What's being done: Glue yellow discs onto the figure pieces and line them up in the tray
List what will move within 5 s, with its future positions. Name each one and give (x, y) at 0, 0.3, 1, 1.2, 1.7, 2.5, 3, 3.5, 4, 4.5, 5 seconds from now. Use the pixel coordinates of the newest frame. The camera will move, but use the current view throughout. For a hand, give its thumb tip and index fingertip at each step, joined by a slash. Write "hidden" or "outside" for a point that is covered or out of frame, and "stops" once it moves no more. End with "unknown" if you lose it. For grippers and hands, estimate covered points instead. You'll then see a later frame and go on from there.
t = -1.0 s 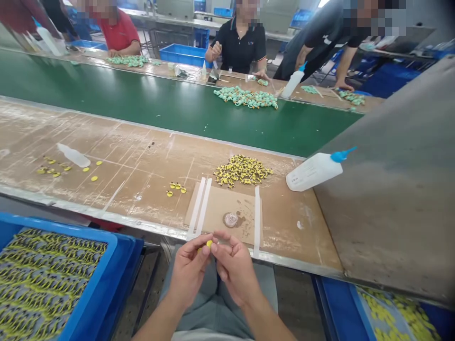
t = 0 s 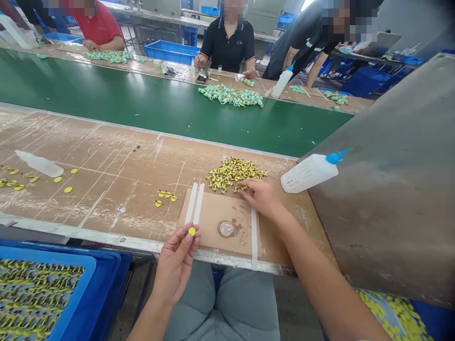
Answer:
yellow disc: (192, 231) (193, 232) (199, 227) (205, 221) (205, 222) (203, 223) (203, 222) (205, 225) (221, 241) stops
yellow and black figure piece: hidden hidden (243, 192) (239, 212) (229, 227) (232, 225) (228, 228) (239, 227) (229, 239) (227, 242) (226, 241)
left hand: (193, 234)/(190, 223) (195, 235)/(191, 224) (199, 231)/(197, 221) (206, 226)/(204, 215) (204, 224)/(206, 214) (203, 226)/(204, 215) (203, 225)/(204, 215) (203, 229)/(205, 219) (220, 241)/(225, 232) stops
right hand: (239, 191)/(236, 185) (239, 190)/(231, 187) (241, 196)/(242, 192) (242, 213)/(243, 208) (233, 231)/(234, 225) (238, 231)/(236, 225) (235, 233)/(231, 227) (244, 228)/(247, 224) (234, 241)/(239, 236) (233, 245)/(237, 239) (231, 245)/(234, 239)

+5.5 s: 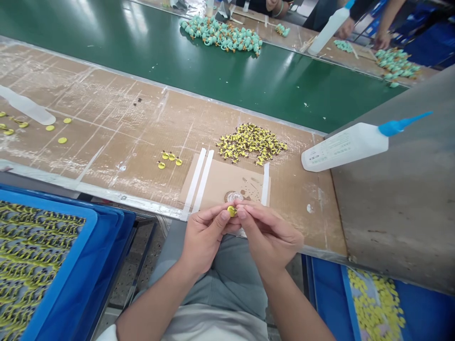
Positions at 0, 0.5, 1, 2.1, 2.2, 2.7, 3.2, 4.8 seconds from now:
yellow disc: (231, 211) (230, 211) (229, 209) (225, 215) (222, 216) (190, 216) (170, 198) (169, 175)
yellow and black figure piece: (234, 210) (232, 211) (230, 209) (228, 215) (224, 216) (192, 216) (173, 197) (169, 173)
left hand: (230, 212)/(235, 203) (229, 213)/(233, 203) (231, 212)/(233, 202) (232, 222)/(233, 210) (228, 223)/(230, 211) (187, 224)/(193, 209) (156, 206)/(164, 194) unknown
right hand: (239, 214)/(244, 210) (236, 215)/(242, 211) (237, 214)/(242, 210) (234, 214)/(235, 211) (230, 215)/(232, 212) (193, 215)/(196, 210) (169, 192)/(174, 187) (259, 164)/(258, 162)

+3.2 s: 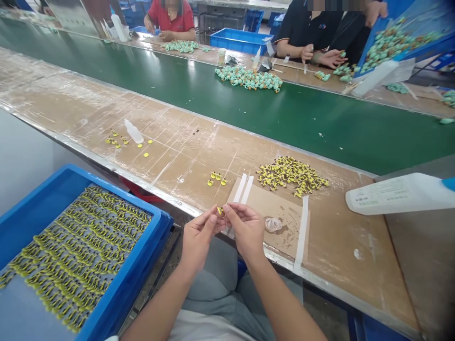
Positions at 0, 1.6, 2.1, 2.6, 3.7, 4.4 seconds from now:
yellow disc: (220, 210) (219, 192) stops
yellow and black figure piece: (222, 210) (218, 190) stops
yellow and black figure piece: hidden hidden hidden (306, 193) (295, 218) (279, 223)
right hand: (226, 206)/(226, 202) (301, 196)/(299, 193) (304, 196)/(300, 198) (308, 197)/(304, 195) (298, 222)/(298, 218) (284, 226)/(283, 221)

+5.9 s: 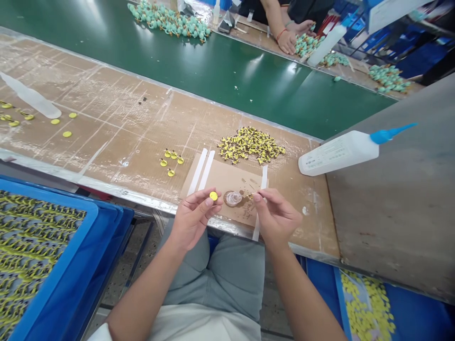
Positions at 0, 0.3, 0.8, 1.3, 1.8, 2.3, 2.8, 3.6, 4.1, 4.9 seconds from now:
yellow disc: (213, 196) (223, 204) (229, 211) (229, 211) (230, 212) (227, 211) (227, 211) (216, 214) (188, 220) (170, 223)
yellow and black figure piece: (249, 196) (246, 202) (236, 210) (234, 210) (233, 211) (230, 211) (229, 212) (218, 214) (190, 220) (172, 221)
left hand: (213, 199)/(213, 189) (221, 207)/(224, 197) (227, 212)/(233, 202) (226, 212)/(232, 202) (229, 212)/(232, 203) (228, 213)/(230, 203) (228, 214)/(228, 204) (220, 222)/(224, 207) (186, 229)/(193, 214) (167, 233)/(169, 214)
right hand: (254, 198)/(259, 193) (253, 205)/(261, 200) (242, 213)/(247, 209) (241, 214)/(246, 210) (240, 216)/(245, 212) (236, 215)/(240, 210) (235, 216)/(241, 210) (226, 217)/(230, 213) (194, 221)/(198, 216) (174, 223)/(181, 218)

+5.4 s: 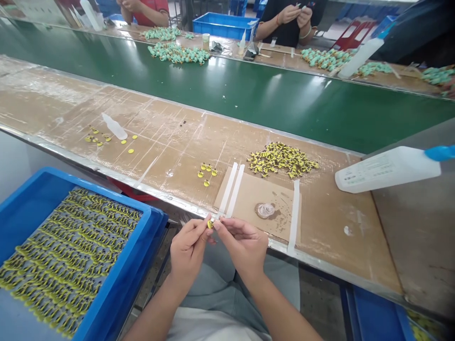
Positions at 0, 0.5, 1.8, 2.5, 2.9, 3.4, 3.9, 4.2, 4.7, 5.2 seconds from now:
yellow disc: (210, 224) (217, 203) (215, 180) stops
yellow and black figure piece: (212, 223) (220, 202) (215, 178) stops
yellow disc: hidden hidden (213, 229) (240, 233) (231, 218) (231, 213) (247, 203) (249, 194) (247, 191) (246, 191)
yellow and black figure piece: hidden hidden hidden hidden hidden (293, 174) (296, 191) (287, 201) (278, 204) (275, 205)
left hand: (209, 232)/(213, 215) (201, 215)/(205, 204) (207, 239)/(216, 237) (240, 238)/(238, 225) (233, 221)/(227, 210) (235, 218)/(227, 207) (249, 207)/(247, 197) (251, 196)/(249, 188) stops
right hand: (217, 226)/(221, 221) (223, 200)/(226, 199) (214, 235)/(211, 237) (258, 236)/(251, 243) (290, 177)/(294, 171) (295, 179)/(291, 178) (292, 195)/(295, 190) (289, 206)/(291, 203) (282, 208)/(285, 202) (279, 210)/(278, 204)

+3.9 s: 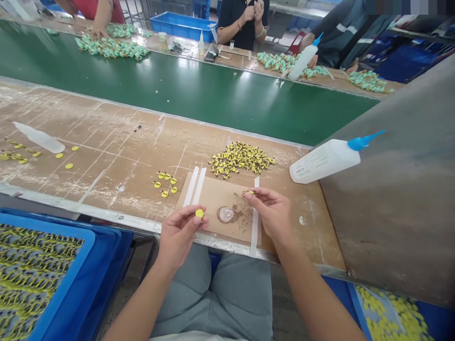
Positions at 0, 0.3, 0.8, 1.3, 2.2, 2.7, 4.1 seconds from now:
yellow disc: (199, 213) (202, 202) (201, 200) (199, 200) (199, 200) (199, 200) (225, 234)
yellow and black figure piece: (250, 192) (242, 204) (234, 208) (231, 210) (230, 211) (231, 209) (235, 237)
left hand: (200, 218)/(199, 207) (204, 205)/(203, 196) (202, 203)/(201, 194) (200, 204)/(200, 194) (200, 204)/(200, 194) (200, 204)/(199, 193) (224, 236)/(225, 224)
right hand: (246, 197)/(249, 191) (243, 209)/(245, 205) (238, 212)/(239, 206) (236, 214)/(233, 209) (237, 215)/(233, 210) (238, 215)/(233, 207) (242, 241)/(247, 235)

